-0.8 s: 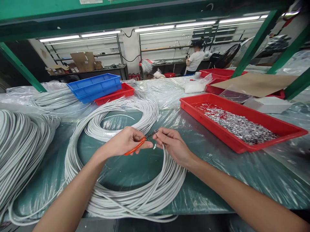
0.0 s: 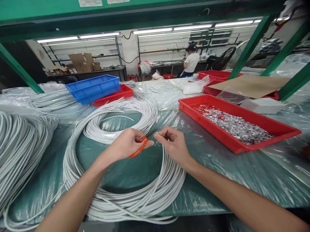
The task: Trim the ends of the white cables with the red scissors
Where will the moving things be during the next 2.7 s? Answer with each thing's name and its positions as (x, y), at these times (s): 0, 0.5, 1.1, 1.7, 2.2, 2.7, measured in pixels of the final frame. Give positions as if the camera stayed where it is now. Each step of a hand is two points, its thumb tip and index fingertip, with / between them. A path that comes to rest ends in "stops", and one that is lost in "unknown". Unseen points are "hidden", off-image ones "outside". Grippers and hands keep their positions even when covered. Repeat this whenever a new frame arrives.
red-handled scissors: (143, 141) (146, 138) (147, 138) (144, 135) stops
white cable: (163, 155) (163, 162) (163, 162) (160, 158) stops
left hand: (152, 144)/(137, 148) (157, 140)/(152, 141) (150, 143)/(149, 142) (148, 140)/(147, 141) (150, 138)/(149, 138) (149, 139)/(148, 138)
right hand: (155, 134)/(160, 140) (155, 138)/(160, 144) (153, 139)/(157, 145) (152, 136)/(152, 147) (151, 136)/(150, 143) (151, 135)/(151, 140)

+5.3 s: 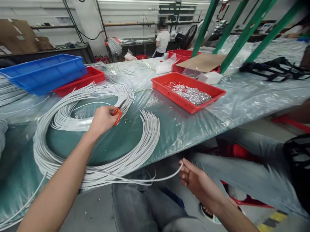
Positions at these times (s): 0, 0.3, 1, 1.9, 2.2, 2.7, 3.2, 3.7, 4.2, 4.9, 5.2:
red-handled scissors: (118, 115) (118, 116) (119, 116) (116, 111) (115, 108) (116, 111) (122, 118) stops
white cable: (167, 178) (170, 168) (141, 173) hidden hidden hidden hidden hidden hidden hidden hidden
white cable: hidden hidden hidden (138, 117) (138, 121) (143, 124) (141, 118) (141, 117) (141, 117) (142, 121) (142, 117)
left hand: (121, 114)/(118, 117) (123, 114)/(119, 118) (121, 117)/(118, 120) (123, 108)/(120, 114) (125, 107)/(122, 110) (123, 110)/(120, 113) (128, 116)/(116, 120) (129, 117)/(112, 120) (130, 117)/(114, 122) (132, 116)/(117, 120) (131, 117)/(115, 120)
right hand: (183, 157)/(180, 163) (186, 150)/(180, 154) (168, 167)/(169, 176) (128, 106)/(128, 105) (123, 108)/(123, 113) (129, 107)/(129, 113) (130, 102)/(131, 109) (129, 104)/(131, 110) (129, 107)/(135, 110) (132, 107)/(133, 113) (130, 106)/(132, 113)

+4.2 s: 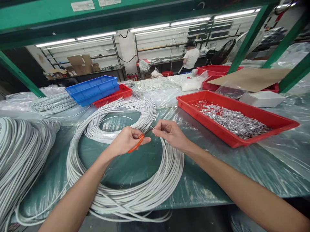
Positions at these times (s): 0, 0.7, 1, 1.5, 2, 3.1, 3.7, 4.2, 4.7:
red-handled scissors: (140, 140) (142, 140) (142, 140) (141, 140) (141, 140) (139, 135) (140, 137) (138, 134) (137, 132)
white cable: (163, 144) (163, 149) (163, 144) (162, 145) (163, 148) (164, 151) (167, 153) (164, 149) (164, 148)
left hand: (151, 141)/(133, 144) (152, 140)/(136, 141) (152, 141)/(135, 141) (150, 141)/(133, 141) (153, 139)/(141, 145) (152, 136)/(147, 136) (153, 142)/(150, 141) (149, 134)/(145, 135) (145, 129)/(142, 133)
right hand: (151, 131)/(157, 134) (153, 130)/(154, 136) (153, 130)/(154, 137) (152, 130)/(156, 136) (154, 127)/(155, 133) (149, 134)/(152, 143) (150, 140)/(157, 147) (148, 135)/(153, 141) (149, 131)/(154, 139)

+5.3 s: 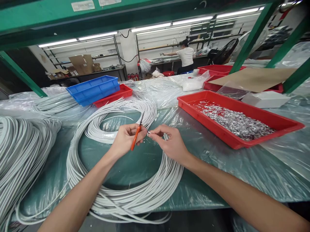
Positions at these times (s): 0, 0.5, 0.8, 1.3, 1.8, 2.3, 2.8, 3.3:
right hand: (150, 133)/(150, 138) (150, 134)/(150, 139) (149, 134)/(149, 139) (150, 134)/(150, 138) (150, 134)/(149, 138) (150, 134)/(149, 136) (150, 134)/(149, 138) (149, 133)/(145, 133)

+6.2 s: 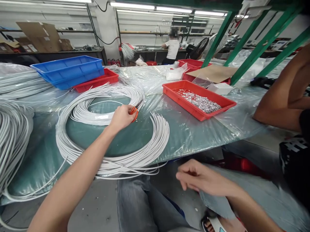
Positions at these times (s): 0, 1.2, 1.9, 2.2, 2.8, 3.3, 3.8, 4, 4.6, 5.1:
white cable: hidden (150, 123) (156, 121) (157, 121) (157, 121) (156, 121) stops
left hand: (135, 114)/(133, 117) (138, 108)/(133, 115) (146, 113)/(137, 118) (147, 115)/(137, 119) (147, 116)/(137, 121) (147, 115)/(137, 121) (145, 114)/(136, 121) (146, 113)/(138, 122) stops
right hand: (174, 173)/(184, 191) (143, 102)/(140, 104) (150, 100)/(150, 108) (150, 102)/(151, 109) (150, 103)/(153, 112) (148, 102)/(149, 111) (146, 104)/(146, 109) stops

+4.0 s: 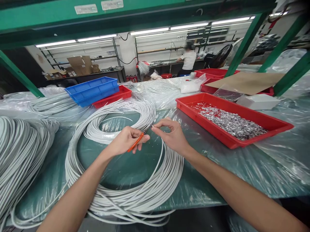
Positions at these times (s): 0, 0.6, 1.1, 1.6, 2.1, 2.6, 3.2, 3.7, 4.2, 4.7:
white cable: (162, 148) (162, 148) (161, 149) (161, 150) (161, 155) (161, 157) (160, 154) (159, 152) (159, 153) (159, 149)
left hand: (151, 139)/(142, 147) (151, 138)/(141, 145) (151, 139)/(142, 148) (154, 140)/(144, 149) (150, 130)/(141, 139) (152, 135)/(147, 136) (149, 135)/(145, 135) (148, 135)/(145, 135) (141, 137)/(142, 137) (139, 137)/(134, 140)
right hand: (153, 127)/(154, 132) (152, 127)/(152, 134) (153, 128)/(153, 132) (155, 128)/(158, 133) (150, 132)/(156, 138) (149, 133)/(153, 139) (148, 132)/(147, 138) (148, 132)/(148, 141) (148, 131)/(148, 140) (152, 125)/(150, 130)

